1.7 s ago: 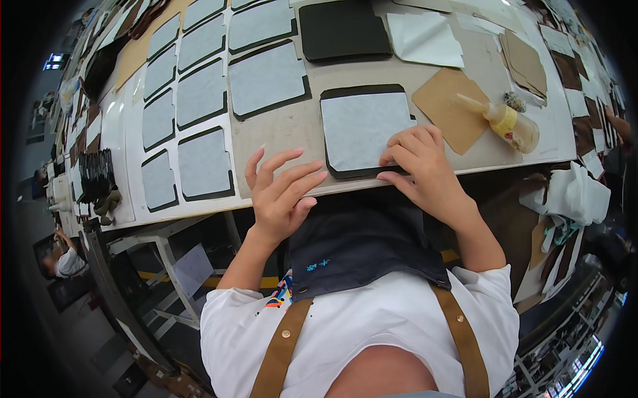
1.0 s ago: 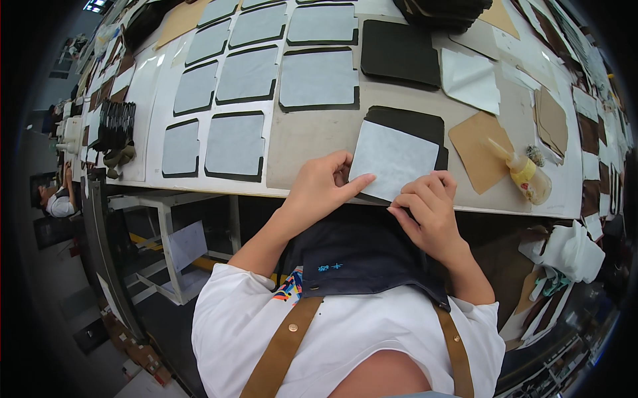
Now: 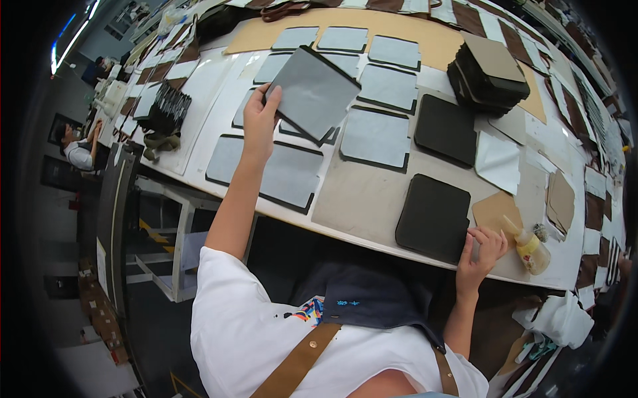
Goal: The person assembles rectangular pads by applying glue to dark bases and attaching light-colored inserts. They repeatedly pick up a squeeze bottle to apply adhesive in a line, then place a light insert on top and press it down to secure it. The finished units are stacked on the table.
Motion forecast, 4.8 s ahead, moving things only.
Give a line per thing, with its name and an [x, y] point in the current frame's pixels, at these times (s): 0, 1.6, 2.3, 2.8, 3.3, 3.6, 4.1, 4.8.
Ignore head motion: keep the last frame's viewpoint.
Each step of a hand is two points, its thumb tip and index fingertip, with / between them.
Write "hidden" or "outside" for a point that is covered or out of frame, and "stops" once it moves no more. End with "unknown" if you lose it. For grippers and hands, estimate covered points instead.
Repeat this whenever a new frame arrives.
dark pad with light insert attached: [314, 95] [399, 53] stops
glue squeeze bottle with yellow band: [531, 251] [531, 251] [527, 245] [543, 255] [523, 251] [509, 248] [505, 245] [496, 245]
right hand: [469, 236]/[471, 231] [469, 231]/[472, 230] [540, 254]/[548, 253] [555, 270]/[554, 256] [527, 262]/[547, 247] [510, 255]/[536, 247] [505, 251]/[533, 245] [490, 251]/[525, 242]

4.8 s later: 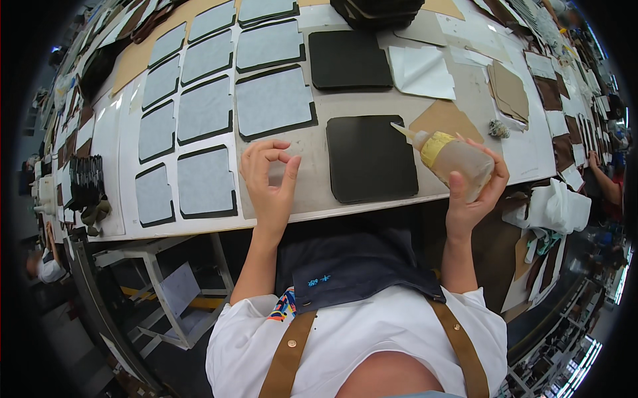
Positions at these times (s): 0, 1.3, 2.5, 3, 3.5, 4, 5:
glue squeeze bottle with yellow band: [454, 162] [411, 113] [475, 114] [472, 108] [474, 124] [481, 137] [482, 160]
right hand: [449, 171]/[487, 148] [429, 121]/[435, 75] [511, 119]/[473, 92] [496, 115]/[493, 79] [497, 137]/[490, 88] [499, 157]/[502, 102] [501, 185]/[497, 122]

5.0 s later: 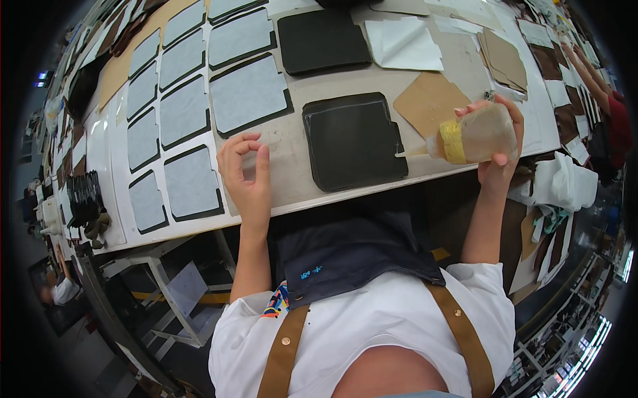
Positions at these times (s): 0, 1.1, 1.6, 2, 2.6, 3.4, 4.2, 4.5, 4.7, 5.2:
glue squeeze bottle with yellow band: [474, 135] [453, 219] [405, 229] [495, 154] [503, 136] stops
thin white insert sheet: [403, 44] [403, 44] [403, 44] [403, 44] [403, 44] [487, 2] [364, 104] [362, 120] [357, 135] [368, 133]
left hand: [265, 148]/[259, 148] [265, 145]/[260, 146] [265, 145]/[260, 145] [265, 147]/[260, 148] [312, 120]/[313, 111] [404, 85]/[400, 67] [344, 89]/[362, 78] [333, 117]/[347, 111] [325, 117]/[337, 127] [329, 129]/[331, 108]
right hand: [499, 163]/[491, 92] [439, 244]/[500, 213] [384, 261]/[454, 224] [518, 184]/[511, 151] [444, 72]/[439, 47] [498, 4]/[501, 12] [414, 125]/[429, 96] [397, 125]/[397, 118] [395, 133]/[393, 125] [406, 121]/[400, 118]

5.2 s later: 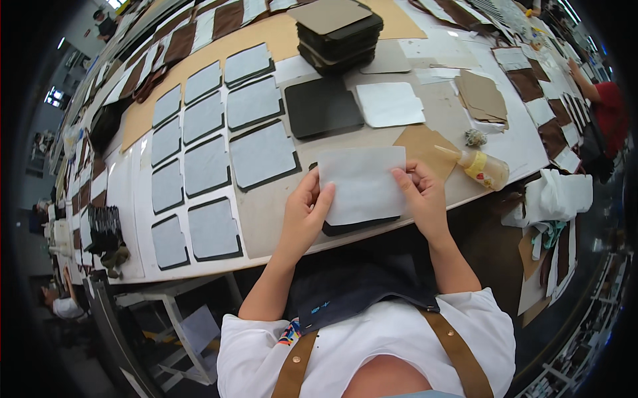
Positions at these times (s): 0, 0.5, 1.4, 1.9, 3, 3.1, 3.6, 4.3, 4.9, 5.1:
thin white insert sheet: [363, 185] [364, 197] [354, 191] stops
left hand: [330, 185]/[331, 167] [338, 214]/[334, 191] [332, 206]/[325, 188] [331, 208]/[324, 191] [316, 197]/[318, 191] [316, 195]/[318, 189] [325, 207]/[321, 191] [323, 210]/[322, 186] [379, 216]/[362, 167] [403, 232]/[389, 175]
right hand: [394, 171]/[389, 170] [389, 179]/[391, 181] [380, 174]/[385, 168] [378, 179]/[377, 168] [379, 182]/[379, 165] [379, 182]/[378, 166] [381, 184]/[379, 164] [356, 202]/[348, 178] [411, 176]/[402, 161] [418, 179]/[409, 166]

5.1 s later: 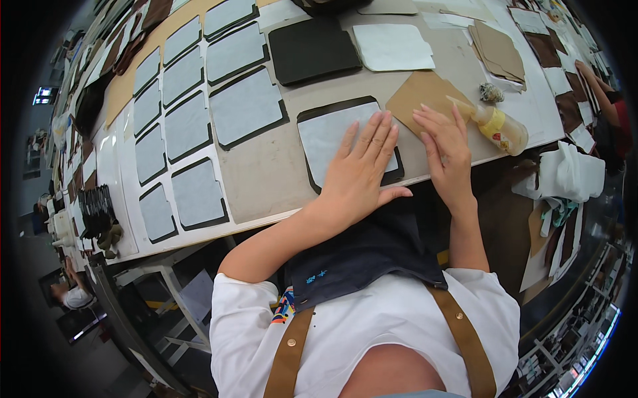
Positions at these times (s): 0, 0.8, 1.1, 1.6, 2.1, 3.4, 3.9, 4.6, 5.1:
dark rounded rectangular base: [349, 144] [349, 144] [349, 144] [349, 144] [349, 144] [349, 144] [349, 143] [262, 134] [221, 17]
thin white insert sheet: [348, 144] [348, 144] [348, 144] [348, 144] [348, 144] [348, 144] [350, 143] [263, 133] [221, 17]
left hand: [407, 193]/[392, 126] [327, 222]/[323, 180] [324, 199]/[319, 168] [312, 158]/[311, 130] [310, 151]/[304, 120] [313, 205]/[318, 191] [294, 189]/[302, 194] [225, 137]/[224, 134] [192, 28]/[195, 30]
right hand: [427, 133]/[417, 117] [390, 193]/[381, 186] [381, 184]/[375, 180] [380, 182]/[373, 173] [350, 154]/[331, 128] [392, 181]/[387, 175] [390, 171]/[386, 169] [405, 148]/[401, 139] [410, 142]/[407, 133]

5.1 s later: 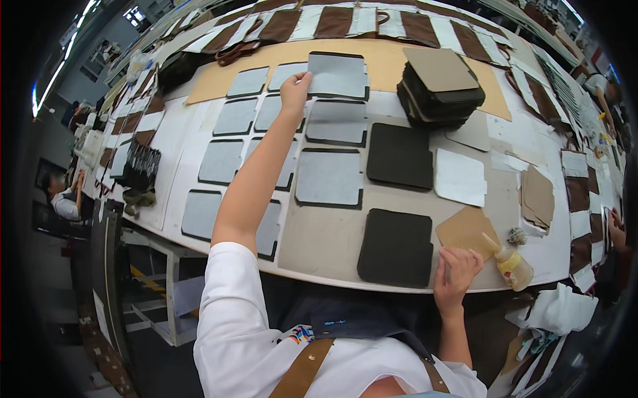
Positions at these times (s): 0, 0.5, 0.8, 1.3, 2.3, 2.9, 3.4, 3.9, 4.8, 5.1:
glue squeeze bottle with yellow band: [514, 268] [514, 268] [514, 268] [511, 269] [477, 270] [475, 270] [474, 270] [463, 271] [411, 259] [440, 229]
dark rounded rectangular base: [337, 77] [333, 113] [338, 119] stops
thin white insert sheet: [337, 77] [333, 113] [338, 119] stops
left hand: [310, 72]/[310, 74] [306, 106]/[305, 107] [301, 117]/[297, 105] [350, 222]/[347, 220] [352, 249]/[359, 243] unknown
right hand: [442, 260]/[443, 252] [441, 265]/[443, 255] [451, 264]/[453, 257] [520, 274]/[527, 261] [473, 277]/[511, 261] [469, 275]/[509, 262] [468, 276]/[507, 263] [453, 278]/[497, 265] [398, 274]/[446, 247] [446, 246]/[476, 198]

